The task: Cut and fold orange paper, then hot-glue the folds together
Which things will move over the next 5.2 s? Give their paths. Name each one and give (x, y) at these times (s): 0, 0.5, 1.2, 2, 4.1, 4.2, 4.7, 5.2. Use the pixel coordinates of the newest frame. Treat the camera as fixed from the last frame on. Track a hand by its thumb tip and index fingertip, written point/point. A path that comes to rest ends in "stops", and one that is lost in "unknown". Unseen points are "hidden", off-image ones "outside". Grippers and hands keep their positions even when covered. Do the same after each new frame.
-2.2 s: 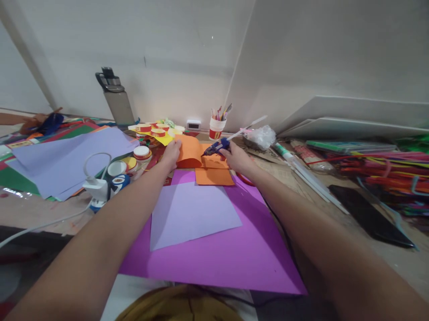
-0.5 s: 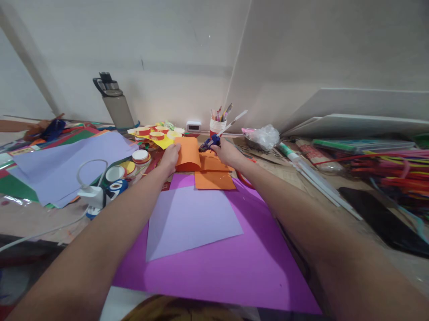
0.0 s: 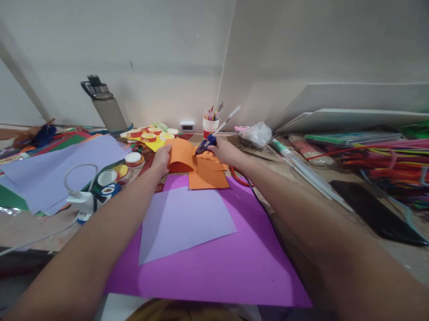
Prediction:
blue hot glue gun: (208, 143) (203, 140) (210, 148) (210, 142) (243, 147) (255, 147) (290, 167) (286, 177)
large orange paper sheet: (189, 156) (188, 156) (188, 156) (188, 155) (199, 156) (204, 157) (205, 160) (205, 162)
left hand: (173, 145)/(176, 144) (174, 145)/(176, 144) (174, 145)/(178, 144) (175, 145)/(177, 145) (188, 150)/(187, 149) (198, 164)/(199, 162) (199, 162)/(202, 158) (197, 162)/(199, 157)
right hand: (209, 146)/(209, 146) (203, 144)/(205, 144) (212, 153)/(213, 150) (211, 147)/(213, 143) (243, 149)/(241, 151) (253, 147)/(253, 151) (287, 163)/(283, 164) unknown

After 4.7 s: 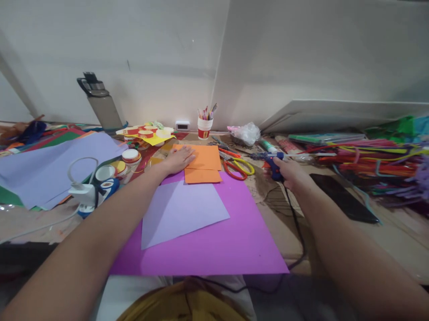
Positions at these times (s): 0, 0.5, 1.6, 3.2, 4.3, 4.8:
blue hot glue gun: (275, 161) (270, 171) stops
large orange paper sheet: (200, 157) (200, 159) (192, 157) (198, 165) (204, 165) (244, 118)
left hand: (194, 159)/(197, 156) (193, 159)/(194, 154) (178, 145)/(183, 145) (193, 157)/(195, 154) (191, 166)/(198, 163) (193, 160)/(192, 153)

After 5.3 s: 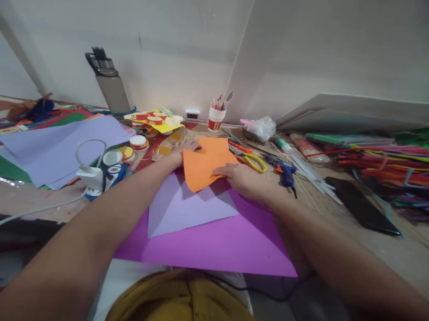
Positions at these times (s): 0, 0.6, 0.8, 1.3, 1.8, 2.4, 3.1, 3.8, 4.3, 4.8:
large orange paper sheet: (207, 162) (255, 133) (249, 134) (246, 136) (251, 134) (247, 128) (259, 129) (345, 96) (269, 123) (264, 126)
folded orange paper stack: (214, 159) (214, 159) (216, 162) (220, 164) (221, 169) (221, 169) (221, 169) (212, 162) (210, 160) (214, 158)
left hand: (198, 155)/(200, 151) (209, 158)/(211, 160) (209, 168)/(214, 168) (213, 170)/(213, 173) (213, 149)/(214, 147) (232, 144)/(228, 145) (203, 123)/(200, 138) (206, 160)/(203, 146) (204, 160)/(195, 153) unknown

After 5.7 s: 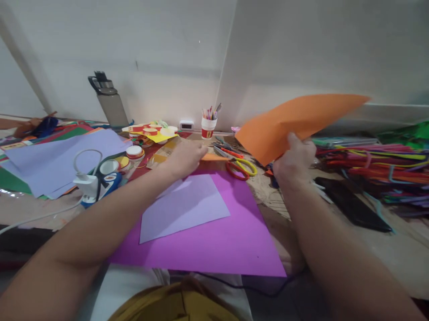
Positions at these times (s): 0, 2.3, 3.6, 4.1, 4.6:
large orange paper sheet: (292, 123) (220, 170) stops
folded orange paper stack: (210, 156) (191, 172) (195, 169) (196, 166) (199, 165)
left hand: (199, 161)/(202, 160) (195, 194)/(202, 176) (200, 190)/(203, 184) (200, 182)/(200, 184) (202, 180)/(202, 178)

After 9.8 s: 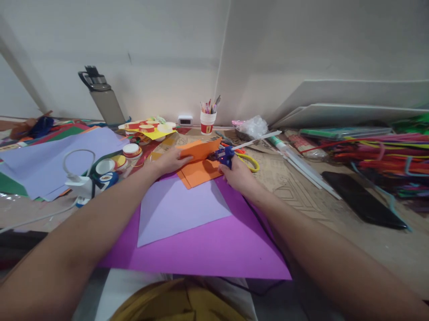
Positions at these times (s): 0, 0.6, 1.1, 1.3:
left hand: (194, 159)/(196, 158) (196, 158)/(198, 151) (192, 153)/(194, 144) (190, 150)/(191, 144)
right hand: (220, 165)/(222, 164) (223, 162)/(225, 157) (222, 158)/(224, 154) (221, 154)/(224, 149)

